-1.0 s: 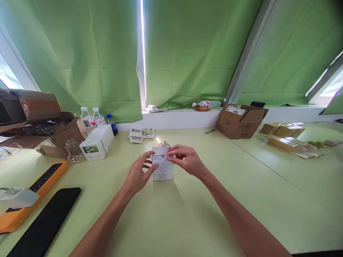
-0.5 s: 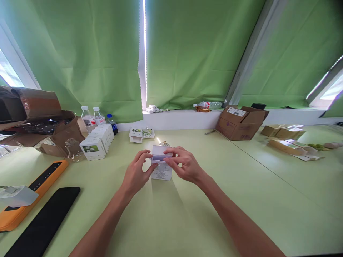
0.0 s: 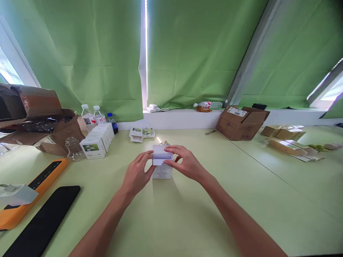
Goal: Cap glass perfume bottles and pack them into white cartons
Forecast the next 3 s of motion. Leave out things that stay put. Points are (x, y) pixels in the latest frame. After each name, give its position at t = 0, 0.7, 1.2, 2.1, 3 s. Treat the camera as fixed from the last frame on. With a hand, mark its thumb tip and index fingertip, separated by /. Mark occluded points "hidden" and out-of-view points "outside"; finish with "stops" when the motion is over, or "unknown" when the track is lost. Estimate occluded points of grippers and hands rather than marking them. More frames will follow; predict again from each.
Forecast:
white carton: (162, 163) (162, 164) (162, 163) (144, 162) (130, 159)
left hand: (155, 165)/(155, 159) (152, 160)/(153, 163) (156, 164)/(156, 155) (142, 158)/(134, 146) (150, 167)/(153, 162)
right hand: (167, 162)/(163, 151) (170, 158)/(165, 153) (170, 159)/(166, 151) (175, 152)/(171, 149) (166, 160)/(164, 152)

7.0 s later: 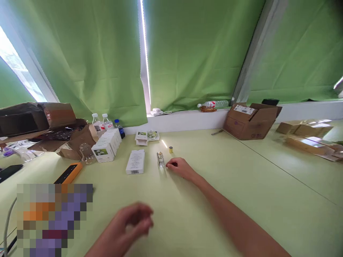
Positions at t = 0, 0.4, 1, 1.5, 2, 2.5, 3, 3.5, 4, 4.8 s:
gold cylindrical cap: (171, 150) (171, 150) (171, 150) (170, 150) (166, 151) (166, 151) (168, 159) hidden hidden (170, 156)
right hand: (169, 165)/(168, 169) (169, 165)/(167, 168) (167, 159)/(169, 166) (171, 156)/(170, 147) (172, 156)/(169, 154) (169, 158)/(165, 152) (170, 160)/(167, 159) (167, 163)/(164, 165) (166, 162)/(167, 162) (170, 158)/(170, 154)

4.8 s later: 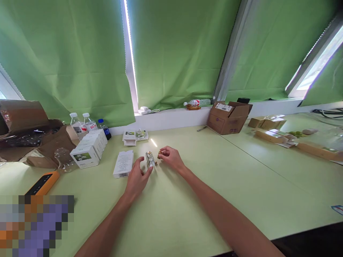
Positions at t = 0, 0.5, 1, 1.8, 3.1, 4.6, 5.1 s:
small gold spray pump: (156, 163) (156, 163) (157, 161) (156, 161) (151, 158) stops
left hand: (151, 167)/(144, 158) (156, 166)/(144, 151) (155, 166)/(146, 154) (155, 169)/(147, 157) stops
right hand: (160, 156)/(159, 153) (164, 156)/(161, 150) (160, 163)/(156, 164) (159, 163)/(155, 165) (154, 161)/(152, 158) stops

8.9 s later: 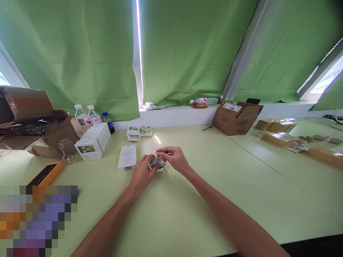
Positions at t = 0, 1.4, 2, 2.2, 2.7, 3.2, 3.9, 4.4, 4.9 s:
right hand: (160, 154)/(157, 153) (159, 155)/(156, 154) (159, 156)/(156, 158) stops

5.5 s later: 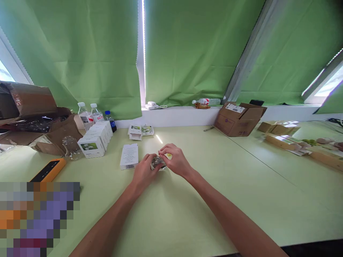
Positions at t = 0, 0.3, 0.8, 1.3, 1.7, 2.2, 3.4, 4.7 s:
right hand: (162, 155)/(159, 158) (161, 154)/(160, 158) (161, 154)/(161, 158) (161, 154)/(160, 157) (161, 155)/(161, 157) (158, 154)/(162, 156) (161, 152)/(159, 155) (171, 142)/(168, 145)

